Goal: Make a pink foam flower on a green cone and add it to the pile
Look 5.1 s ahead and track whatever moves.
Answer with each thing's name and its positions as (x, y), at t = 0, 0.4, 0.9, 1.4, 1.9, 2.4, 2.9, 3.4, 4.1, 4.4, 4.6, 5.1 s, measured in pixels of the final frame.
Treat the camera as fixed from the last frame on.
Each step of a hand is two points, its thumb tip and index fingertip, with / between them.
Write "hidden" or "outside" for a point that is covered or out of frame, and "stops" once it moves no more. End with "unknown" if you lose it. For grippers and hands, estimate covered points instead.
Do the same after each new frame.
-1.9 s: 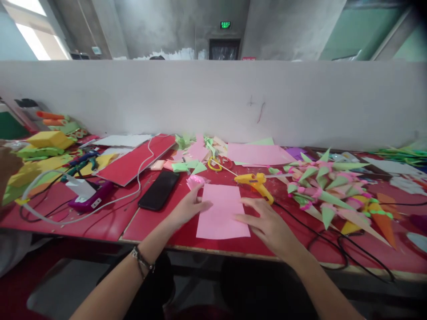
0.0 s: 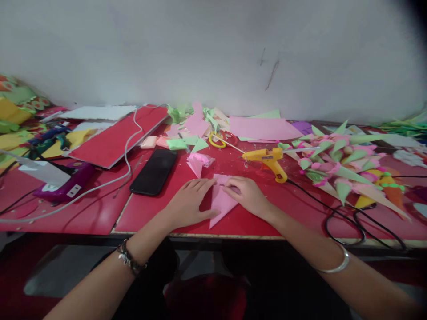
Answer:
pink paper sheet folded into a triangle: (223, 201) (223, 200) (223, 199) (222, 199) (223, 198) (228, 197) (228, 196) (228, 195) (229, 204) (233, 216) (235, 217) (233, 213)
left hand: (219, 212)/(218, 182) (218, 214)/(216, 182) (219, 218)/(216, 183) (218, 225)/(218, 186) (216, 227)/(222, 198) (215, 231)/(221, 197) unknown
right hand: (223, 188)/(226, 193) (220, 188)/(226, 193) (219, 188)/(227, 193) (221, 187)/(226, 192) (222, 187)/(227, 191) (236, 224)/(218, 224) (252, 208)/(237, 208) (267, 195)/(251, 190) (244, 240)/(234, 213) (249, 237)/(237, 233) (252, 231)/(236, 222) (247, 231)/(233, 226)

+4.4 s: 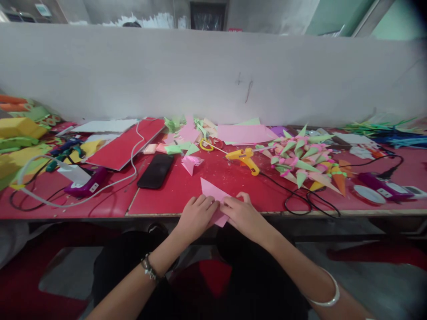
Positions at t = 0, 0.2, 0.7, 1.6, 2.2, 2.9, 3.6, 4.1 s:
pink paper sheet folded into a triangle: (216, 199) (217, 199) (216, 197) (215, 193) (213, 194) (215, 194) (208, 195) (216, 180)
left hand: (215, 215)/(218, 203) (210, 211)/(216, 206) (206, 210)/(211, 205) (200, 198)/(206, 184) (187, 211)/(199, 206) (182, 211)/(198, 205) (189, 202)/(198, 201) (213, 174)/(212, 164)
right hand: (228, 212)/(220, 211) (229, 209)/(218, 203) (227, 209)/(217, 207) (220, 195)/(223, 199) (223, 197)/(209, 185) (244, 208)/(227, 204) (217, 195)/(207, 190) (222, 175)/(215, 182)

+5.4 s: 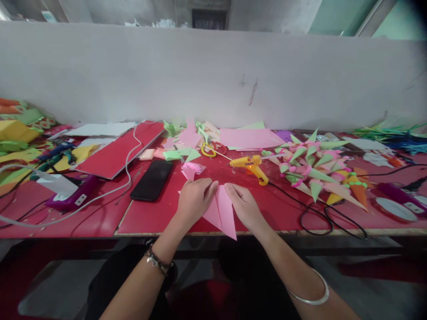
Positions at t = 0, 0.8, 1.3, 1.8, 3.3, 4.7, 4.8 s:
pink paper sheet folded into a triangle: (216, 210) (210, 212) (207, 208) (209, 191) (180, 174) (203, 191) (203, 191)
rectangular pink paper strip: (228, 212) (219, 215) (217, 208) (231, 195) (241, 184) (188, 137) (188, 137)
left hand: (216, 183)/(209, 195) (212, 180)/(199, 195) (206, 179)/(196, 194) (198, 175)/(194, 183) (173, 165)/(175, 183) (191, 136)/(189, 134) (198, 160)/(198, 156)
right hand: (225, 185)/(228, 198) (219, 190)/(227, 205) (221, 189)/(231, 204) (232, 182)/(225, 183) (245, 175)/(243, 188) (209, 204)/(210, 189) (208, 202)/(211, 184)

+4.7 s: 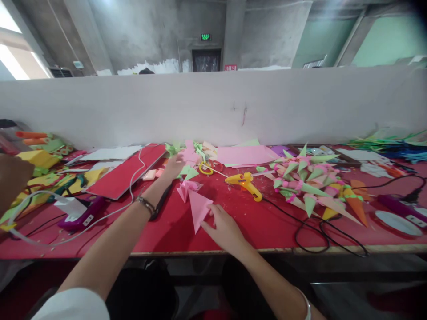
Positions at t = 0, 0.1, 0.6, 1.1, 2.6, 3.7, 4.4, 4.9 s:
pink paper sheet folded into a triangle: (199, 209) (199, 209) (197, 208) (196, 203) (216, 219) (213, 220) (216, 218) (213, 221)
left hand: (188, 158)/(187, 156) (194, 179)/(195, 176) (193, 226)/(194, 207) (198, 219)/(190, 201) (208, 226)/(203, 237) (201, 225)/(204, 214) (197, 237)/(210, 215) (197, 237)/(210, 216)
right hand: (204, 222)/(206, 207) (204, 220)/(207, 201) (198, 217)/(202, 203) (202, 207)/(200, 188) (225, 219)/(227, 226) (224, 214)/(229, 219) (210, 239)/(201, 234) (222, 241)/(221, 231)

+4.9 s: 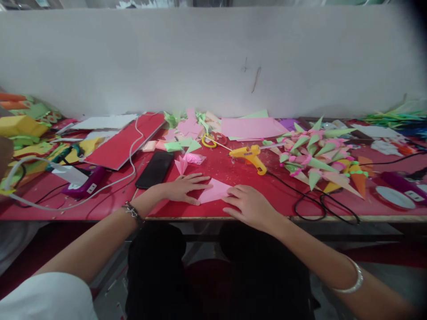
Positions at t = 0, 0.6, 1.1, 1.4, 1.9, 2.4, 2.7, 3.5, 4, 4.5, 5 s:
pink paper sheet folded into a triangle: (216, 191) (216, 192) (221, 190) (221, 193) (219, 180) (217, 174) (216, 168) (219, 170) (221, 173) (215, 182) (211, 182)
left hand: (199, 205)/(212, 187) (200, 207)/(213, 186) (213, 200)/(215, 180) (214, 183)/(214, 184) (206, 177)/(207, 178) (200, 171)/(198, 176) (204, 171)/(196, 173) (215, 178)/(215, 182) (216, 183)/(216, 185) (221, 187)/(219, 187) (219, 184)/(222, 182)
right hand: (224, 209)/(222, 201) (242, 197)/(239, 197) (240, 193)/(237, 183) (235, 186)/(223, 177) (230, 181)/(217, 175) (229, 176)/(226, 178) (232, 170)/(232, 166) (221, 179)/(218, 182) (220, 182)/(217, 182) (216, 189)/(211, 182) (225, 177)/(222, 177)

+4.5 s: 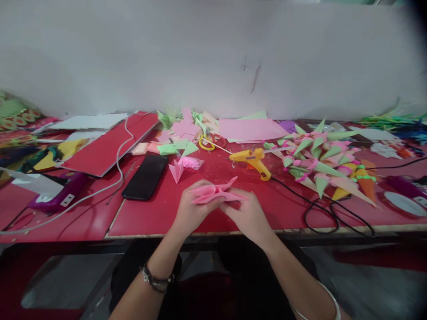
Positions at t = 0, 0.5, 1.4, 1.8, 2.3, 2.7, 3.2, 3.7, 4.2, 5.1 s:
pink paper sheet folded into a triangle: (216, 192) (212, 193) (219, 193) (224, 197) (219, 194) (217, 195) (228, 198) (229, 199) (222, 199) (228, 188)
left hand: (223, 198)/(221, 198) (222, 195)/(224, 192) (216, 192)/(207, 205) (222, 197)/(213, 211) (209, 192)/(200, 208) (208, 195)/(201, 207) (217, 196)/(215, 209) (221, 198)/(218, 216) (210, 194)/(206, 213) (227, 200)/(224, 217)
right hand: (218, 201)/(212, 193) (229, 187)/(224, 187) (228, 191)/(231, 205) (226, 193)/(239, 207) (224, 200)/(229, 174) (219, 209)/(213, 195) (226, 195)/(228, 203) (229, 191)/(233, 182) (233, 203)/(211, 195) (226, 193)/(235, 189)

